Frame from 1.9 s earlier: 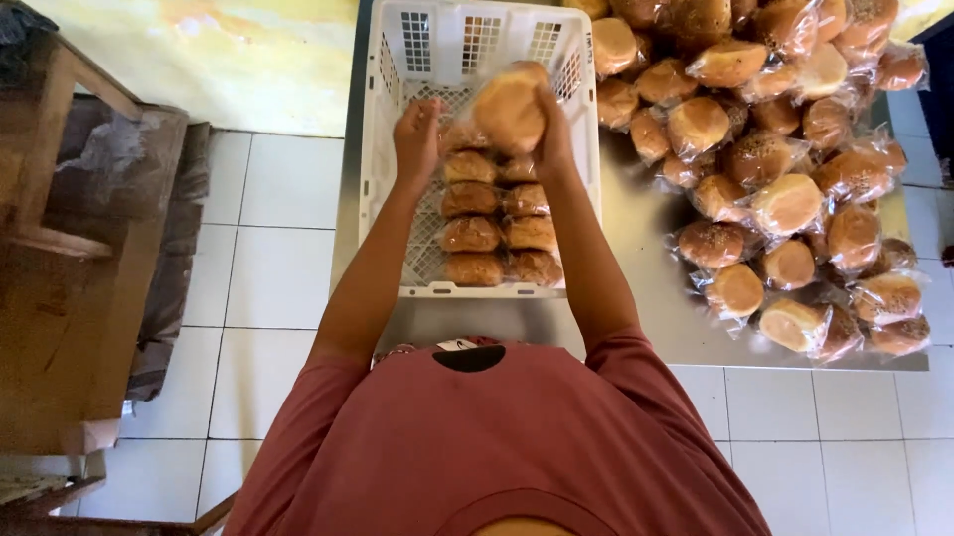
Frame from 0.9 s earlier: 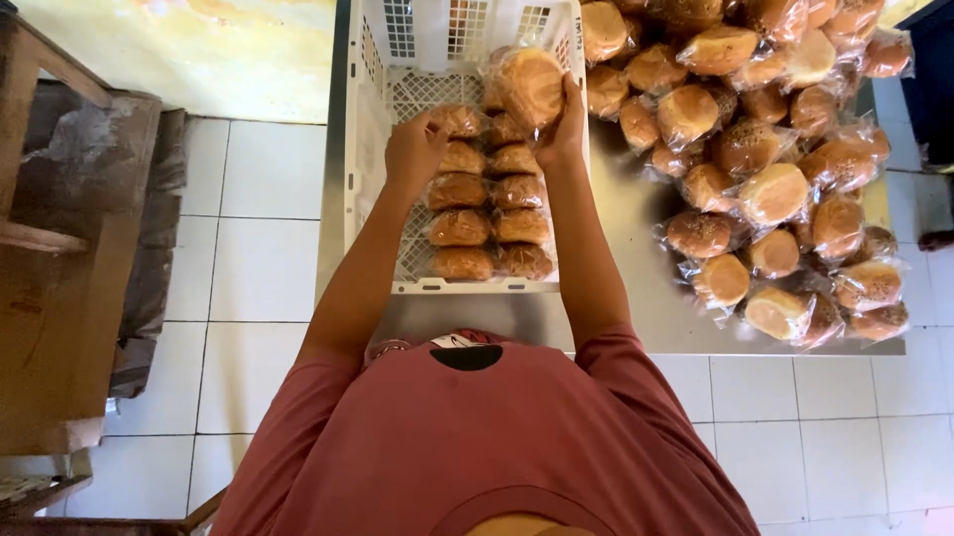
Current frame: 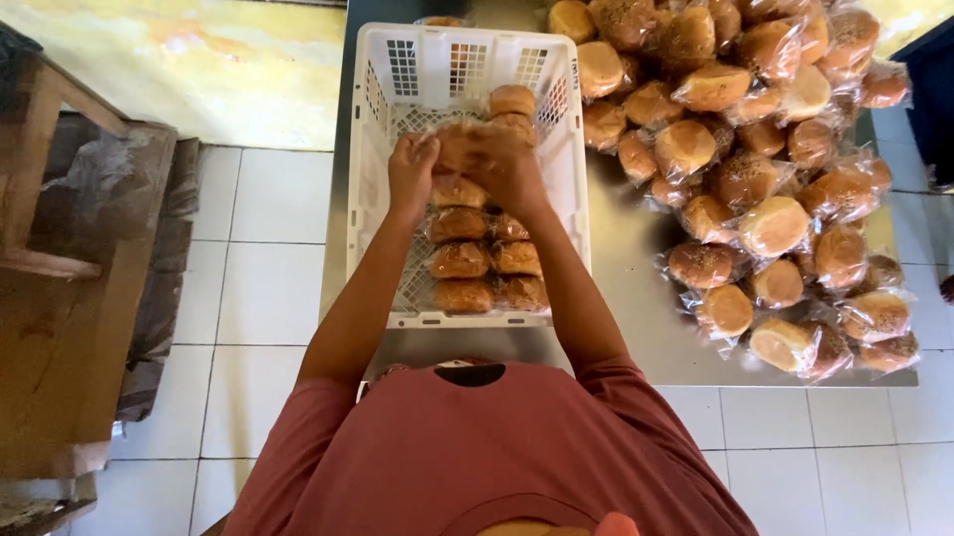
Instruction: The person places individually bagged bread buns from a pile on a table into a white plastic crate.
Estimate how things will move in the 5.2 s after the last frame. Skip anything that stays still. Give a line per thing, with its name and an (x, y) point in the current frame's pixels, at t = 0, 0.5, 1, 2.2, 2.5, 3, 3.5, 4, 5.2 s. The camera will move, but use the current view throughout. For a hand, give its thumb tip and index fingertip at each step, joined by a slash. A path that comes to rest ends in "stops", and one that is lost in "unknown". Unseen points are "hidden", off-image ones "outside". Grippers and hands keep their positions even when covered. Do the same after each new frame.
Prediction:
bagged golden bun: (462, 149) (438, 132) (457, 124) (464, 127) stops
bagged sesame bun: (714, 86) (714, 86) (714, 86) (714, 86) (732, 82) (725, 75) (704, 74) (497, 125) (473, 151)
left hand: (440, 141)/(434, 136) (409, 117)/(399, 131) (437, 132)/(428, 132) (442, 126)/(433, 127) (450, 138)/(415, 124) (491, 159)/(490, 156) (463, 153)/(468, 160) (458, 136)/(459, 104) (430, 120)/(422, 135)
right hand: (461, 170)/(465, 146) (540, 128)/(553, 120) (530, 135)/(540, 130) (580, 151)/(587, 142) (694, 105)/(702, 81) (686, 94)/(689, 73) (732, 56)/(738, 53) (527, 80)/(531, 90) (518, 97)/(501, 116)

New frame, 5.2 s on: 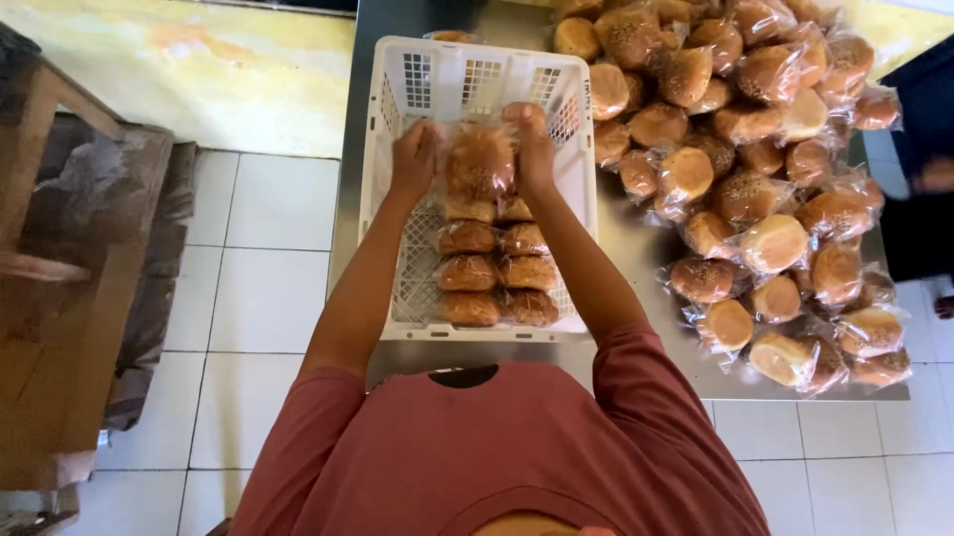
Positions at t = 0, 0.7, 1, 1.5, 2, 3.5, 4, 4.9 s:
bagged sesame bun: (480, 161) (431, 143) (421, 131) (430, 144) (429, 144) (482, 102) stops
bagged dark sesame bun: (701, 280) (701, 280) (701, 280) (701, 280) (701, 280) (701, 280) (701, 280) (756, 312)
left hand: (438, 129)/(430, 143) (389, 132)/(396, 140) (377, 127)/(383, 130) (385, 132)/(389, 138) (393, 125)/(409, 136) (472, 188)/(467, 158) (443, 304)/(425, 255) (448, 314)/(441, 300)
right hand: (526, 109)/(509, 127) (464, 140)/(465, 171) (461, 132)/(459, 143) (472, 145)/(473, 152) (441, 179)/(437, 132) (578, 171)/(585, 154) (694, 281)/(739, 288) (686, 277)/(733, 274)

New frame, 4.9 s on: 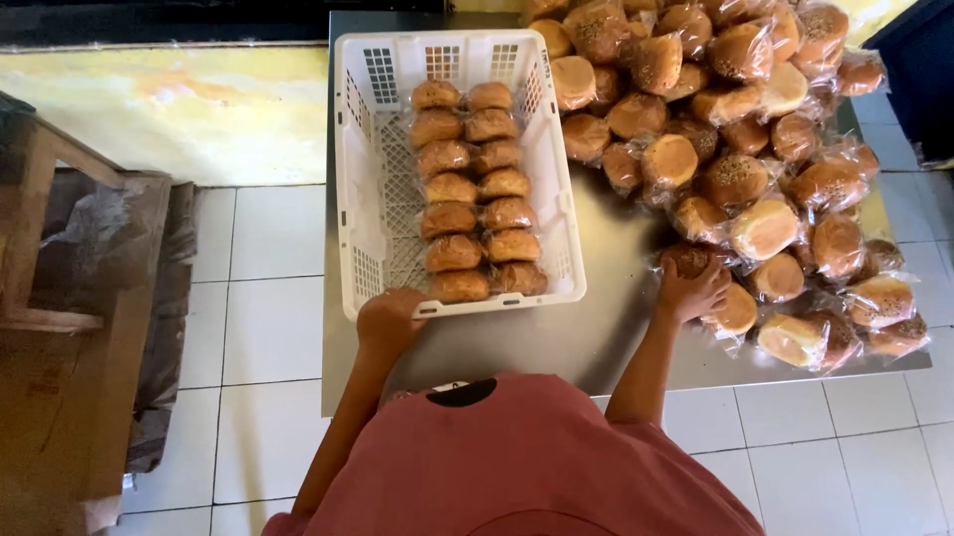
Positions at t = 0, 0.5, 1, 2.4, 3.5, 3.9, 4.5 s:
bagged dark sesame bun: (687, 262) (668, 265) (661, 232) (477, 257) (451, 261) (473, 288) (467, 296)
left hand: (431, 313)/(423, 299) (442, 333)/(418, 309) (483, 307)/(473, 293) (448, 254)/(447, 236) (393, 234)/(421, 228) (427, 251)/(456, 251) (421, 255)/(453, 261)
right hand: (670, 260)/(715, 253) (643, 260)/(699, 256) (684, 254)/(660, 218) (514, 266)/(507, 282) (499, 285)/(502, 281) (513, 266)/(511, 276) (518, 258)/(508, 262)

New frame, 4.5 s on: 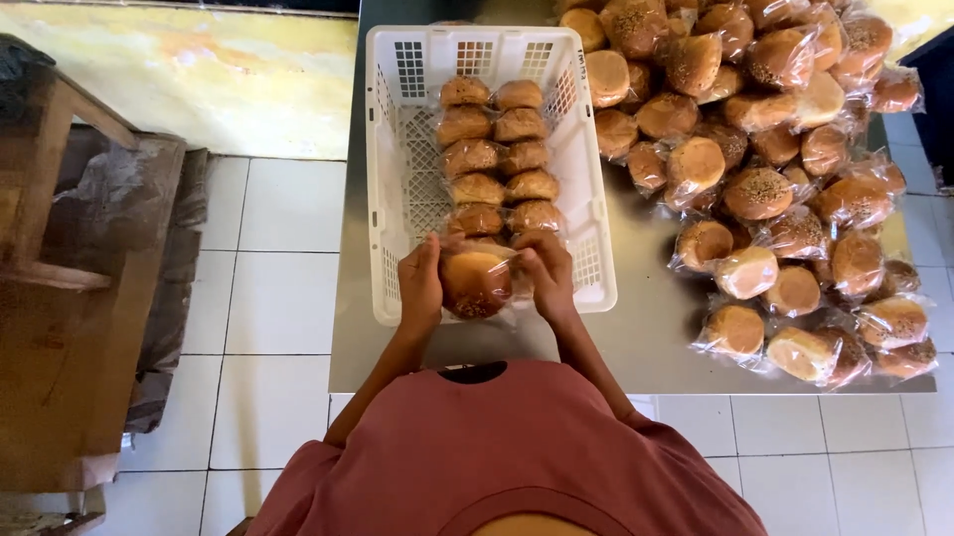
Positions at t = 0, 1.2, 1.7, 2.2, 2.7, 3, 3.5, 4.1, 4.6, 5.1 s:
bagged dark sesame bun: (475, 281) (482, 259) (482, 274) (481, 269) (484, 270) (459, 275) (425, 288) (434, 268) (434, 280) (439, 284)
left hand: (430, 235)/(461, 243) (431, 234)/(444, 224) (443, 234)/(446, 230) (419, 227)/(426, 233) (428, 225)/(425, 239) (405, 222)/(397, 235) (397, 228)/(386, 216) (419, 250)/(410, 237) (415, 271)/(406, 264) (425, 280)/(421, 270)
right hand: (528, 246)/(517, 249) (524, 235)/(515, 223) (519, 233)/(513, 239) (534, 228)/(524, 243) (537, 227)/(529, 247) (519, 269)/(518, 222) (446, 301)/(436, 257) (436, 281)/(437, 238) (440, 294)/(429, 261) (441, 284)/(444, 284)

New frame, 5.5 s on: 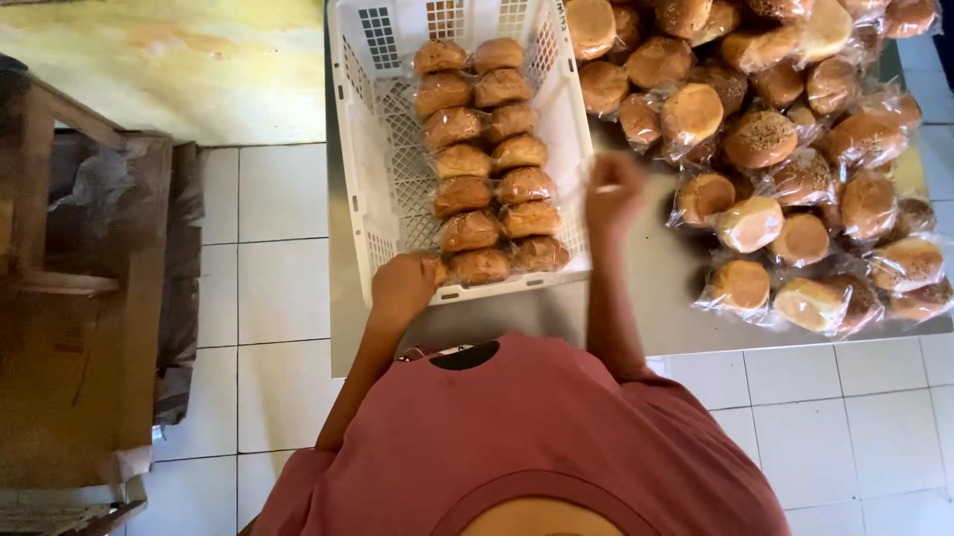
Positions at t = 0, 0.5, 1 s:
right hand: (602, 162)/(599, 163) (649, 131)/(699, 93) (666, 133)/(706, 108)

